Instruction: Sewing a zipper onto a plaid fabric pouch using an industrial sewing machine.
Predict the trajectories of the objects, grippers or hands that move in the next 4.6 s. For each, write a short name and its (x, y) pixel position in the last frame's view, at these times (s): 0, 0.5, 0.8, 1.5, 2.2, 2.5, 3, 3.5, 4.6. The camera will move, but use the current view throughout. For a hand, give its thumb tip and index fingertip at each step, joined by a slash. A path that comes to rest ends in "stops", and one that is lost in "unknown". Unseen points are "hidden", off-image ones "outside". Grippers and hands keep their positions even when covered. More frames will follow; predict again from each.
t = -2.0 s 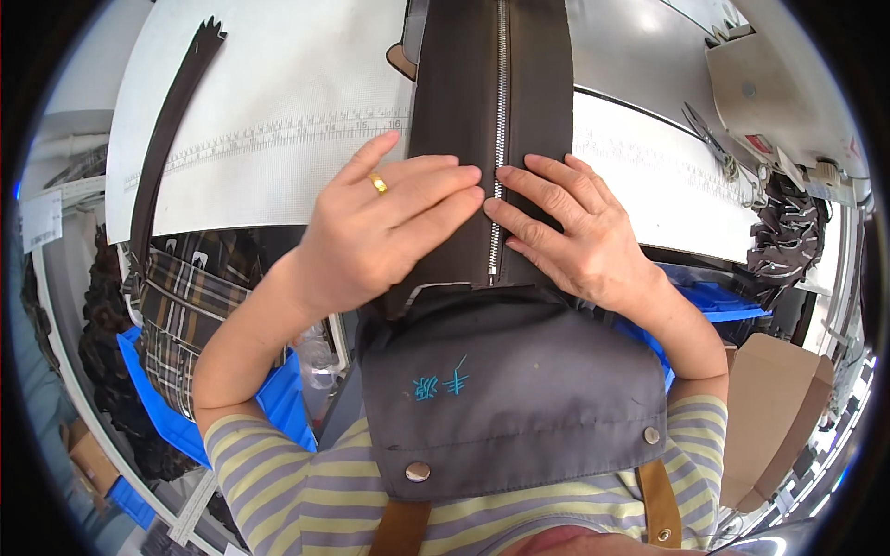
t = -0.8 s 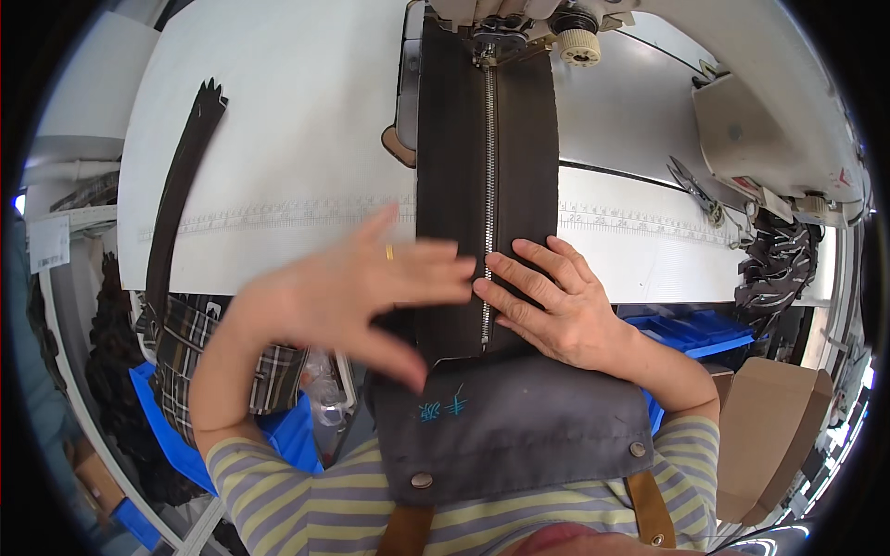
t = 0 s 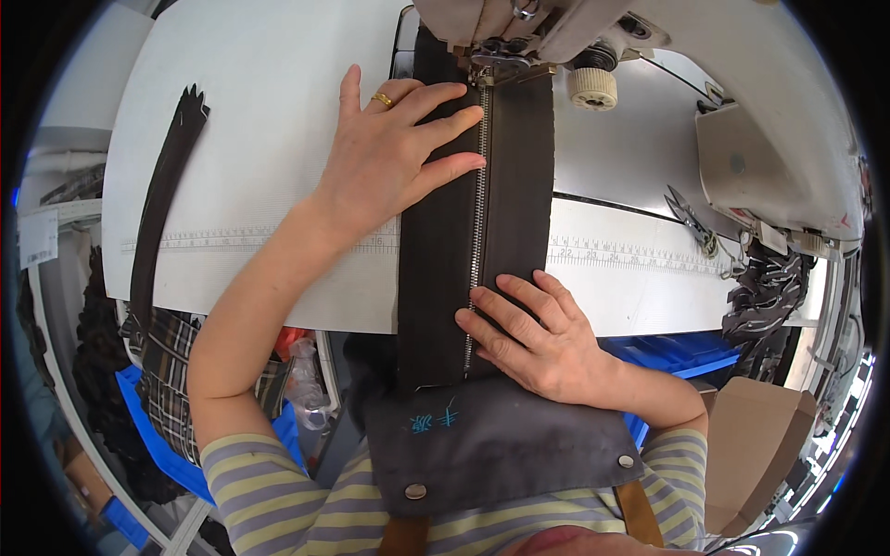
dark and plaid fabric pouch panel with zipper: (480, 202) (481, 192) (482, 176) (481, 177) (481, 171) (481, 157) (477, 150) (473, 157) (462, 133)
left hand: (465, 162)/(471, 112) (472, 166)/(470, 111) (472, 171)/(475, 111) (467, 163)/(477, 108) (455, 152)/(470, 116) (457, 140)/(466, 112) (448, 125)/(463, 97) (454, 108)/(459, 88) (460, 91)/(461, 85)
right hand: (490, 345)/(466, 311) (490, 324)/(472, 284) (491, 325)/(472, 288) (513, 250)/(480, 211) (518, 166)/(486, 138) (525, 135)/(494, 111) (533, 93)/(525, 106) (477, 113)/(491, 110) (485, 187)/(482, 169)

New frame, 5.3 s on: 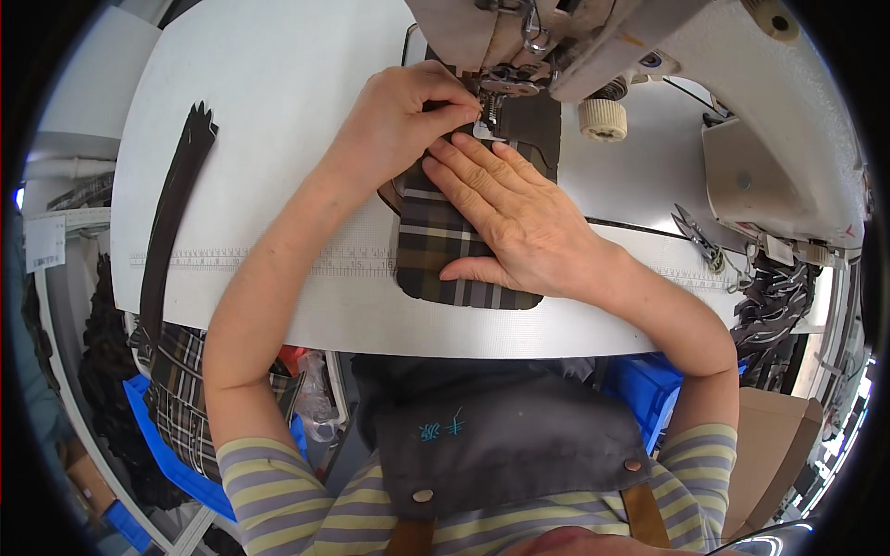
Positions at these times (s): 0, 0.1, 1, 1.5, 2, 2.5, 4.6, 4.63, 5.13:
dark and plaid fabric pouch panel with zipper: (466, 174) (466, 174) (476, 181) (476, 173) (478, 169) (485, 168) (372, 252) (372, 257) (362, 237)
metal thread snips: (698, 238) (698, 238) (698, 238) (698, 238) (698, 238) (698, 238) (612, 256) (586, 263) (529, 233)
left hand: (467, 113)/(468, 108) (466, 113)/(468, 108) (443, 140)/(474, 122) (439, 126)/(469, 118) (436, 126)/(468, 116) (437, 127)/(469, 115) (397, 347)/(398, 344) (397, 365)/(396, 360) (400, 368)/(401, 367)
right hand: (445, 268)/(440, 162) (445, 269)/(439, 164) (528, 153)/(498, 120) (529, 156)/(490, 123) (519, 151)/(497, 126) (523, 146)/(496, 124) (601, 263)/(617, 235) (569, 278)/(587, 244) (529, 237)/(533, 207)

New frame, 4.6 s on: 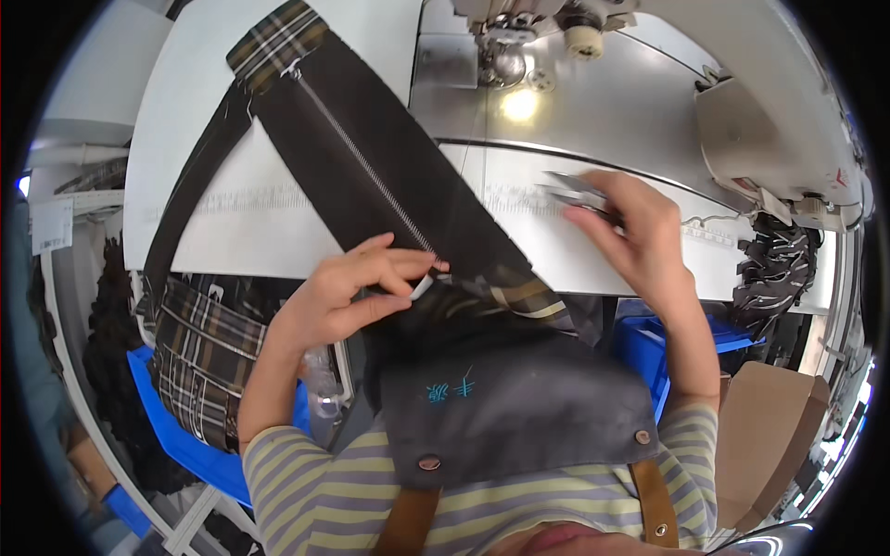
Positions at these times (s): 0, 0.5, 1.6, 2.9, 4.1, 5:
dark and plaid fabric pouch panel with zipper: (385, 192) (377, 174) (356, 144) (191, 345) (203, 318) (225, 295)
metal thread snips: (587, 196) (533, 168) (630, 184) stops
left hand: (405, 299)/(405, 293) (408, 303)/(410, 301) (318, 136)/(312, 98) (105, 366)/(101, 345) (118, 336)/(118, 318) (112, 302)/(116, 280)
right hand: (572, 217)/(587, 185) (533, 178)/(535, 148) (480, 243)/(481, 137) (306, 331)/(300, 331) (345, 304)/(333, 305) (354, 294)/(343, 295)

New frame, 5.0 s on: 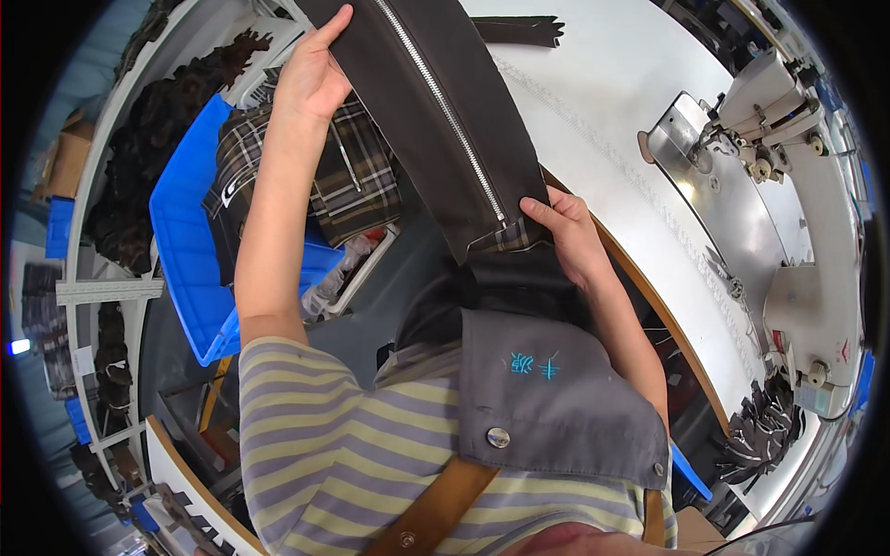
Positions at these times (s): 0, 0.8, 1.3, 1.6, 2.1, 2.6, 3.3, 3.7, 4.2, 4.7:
dark and plaid fabric pouch panel with zipper: (438, 104) (419, 108) (468, 135) (473, 124) (504, 116) (591, 167) (606, 171) (604, 193) (604, 196) (611, 185)
metal thread snips: (725, 275) (725, 275) (725, 275) (725, 275) (725, 275) (725, 275) (705, 250) (680, 211) (546, 324) (679, 262)
left hand: (334, 12)/(351, 8) outside (454, 103)/(450, 90) (474, 56)/(471, 46) (520, 10)/(518, 4) (626, 43)/(636, 52) (580, 225)/(600, 187) (565, 209)/(580, 195) (559, 185)/(574, 171) (564, 237)/(567, 223)
right hand: (523, 199)/(509, 194) (493, 254)/(478, 226) (460, 267)/(446, 243) (464, 266)/(454, 248) (505, 274)/(499, 259) (650, 293)/(652, 280) (724, 250)/(720, 235) (667, 218)/(682, 200) (581, 320)/(580, 276) (668, 262)/(684, 249)

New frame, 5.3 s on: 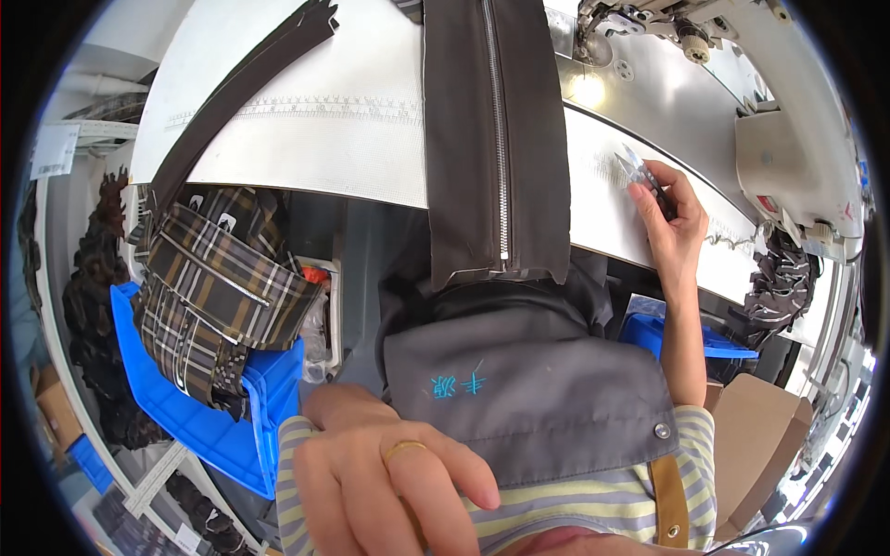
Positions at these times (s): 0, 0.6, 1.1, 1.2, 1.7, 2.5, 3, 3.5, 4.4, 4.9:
dark and plaid fabric pouch panel with zipper: (498, 125) (498, 125) (498, 125) (498, 125) (498, 125) (499, 128) (492, 122) (463, 63) (388, 58) (481, 115)
metal thread snips: (644, 178) (646, 178) (646, 177) (646, 177) (643, 179) (641, 192) (545, 273) (543, 236) (516, 218) (560, 234)
left hand: outside outside outside outside (394, 297)/(391, 299) (426, 233)/(425, 242) (447, 145)/(467, 135) outside outside (461, 36)/(465, 20)
right hand: (632, 184)/(643, 168) (630, 185)/(643, 164) (630, 184)/(643, 163) (630, 183)/(643, 162) (628, 188)/(641, 167) (618, 200)/(634, 171) (555, 262)/(530, 209) (552, 220)/(523, 183) (521, 201)/(479, 178) (551, 250)/(563, 194)

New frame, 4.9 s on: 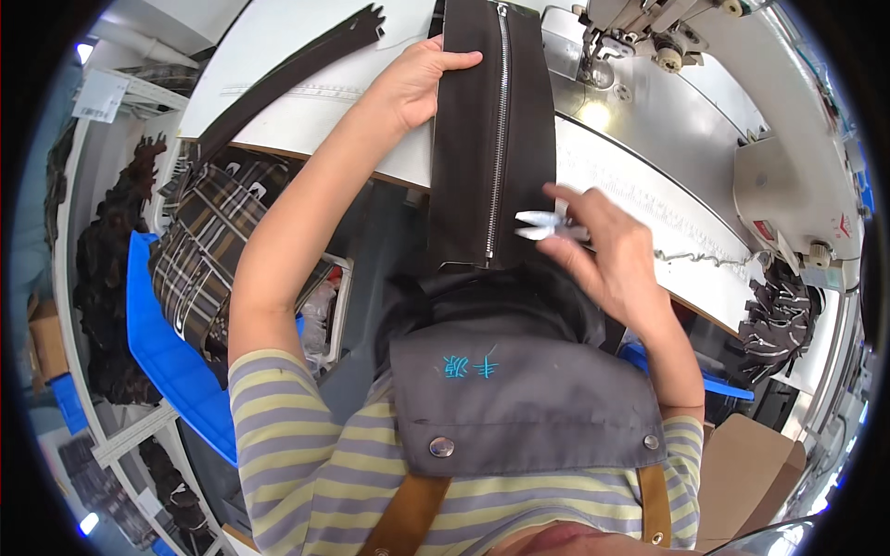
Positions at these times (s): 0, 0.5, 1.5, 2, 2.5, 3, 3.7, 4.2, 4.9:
dark and plaid fabric pouch panel with zipper: (499, 132) (511, 142) (511, 152) (508, 155) (508, 156) (503, 158) (502, 156) (502, 156) (414, 108)
metal thread snips: (549, 227) (540, 170) (529, 168) (521, 170) (536, 178) (518, 181) (518, 181) (517, 181) (585, 168)
left hand: (482, 54)/(488, 42) (474, 215)/(478, 189) (479, 225)/(489, 193) (476, 223)/(490, 191) (479, 178)/(495, 158) (469, 176)/(480, 168) (473, 175)/(476, 174) (462, 167)/(472, 156) (404, 134)/(442, 118)
right hand: (540, 241)/(555, 192) (545, 185)/(547, 157) (530, 184)/(537, 158) (530, 183)/(536, 166) (544, 192)/(550, 168) (530, 196)/(537, 175) (529, 196)/(537, 176) (537, 192)/(545, 174) (566, 182)/(582, 146)

